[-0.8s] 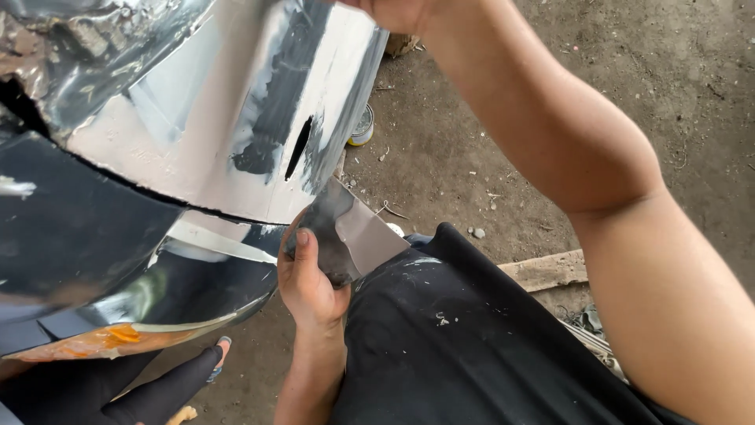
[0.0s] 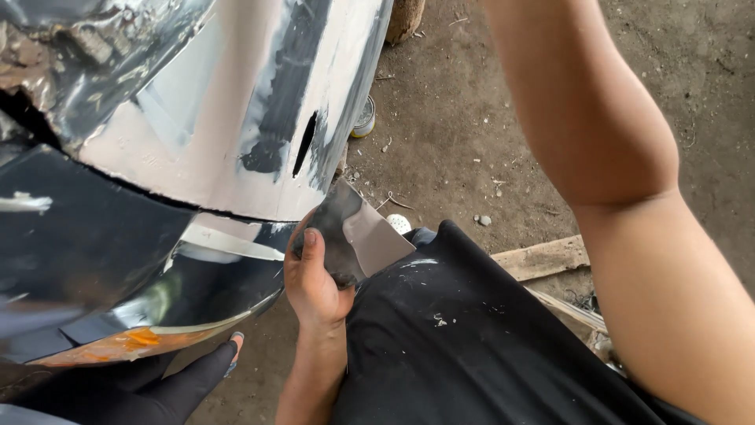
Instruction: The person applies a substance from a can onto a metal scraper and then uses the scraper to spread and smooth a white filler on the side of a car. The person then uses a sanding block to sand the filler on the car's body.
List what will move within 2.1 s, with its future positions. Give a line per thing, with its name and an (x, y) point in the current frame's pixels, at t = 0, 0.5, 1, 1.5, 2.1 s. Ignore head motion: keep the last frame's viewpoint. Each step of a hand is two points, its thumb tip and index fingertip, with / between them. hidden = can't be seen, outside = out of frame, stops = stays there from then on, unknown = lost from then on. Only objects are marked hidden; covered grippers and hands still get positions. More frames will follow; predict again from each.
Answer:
metal scraper with a blob of filler: (356, 235) (344, 275) (338, 276) (334, 293) (337, 306)
thinly smeared rectangular metal scraper: hidden (306, 93) (293, 111) (278, 131) (290, 173)
left hand: (310, 232)/(321, 206) (295, 267)/(319, 236) (289, 265)/(310, 237) (284, 280)/(307, 253) (290, 291)/(318, 261)

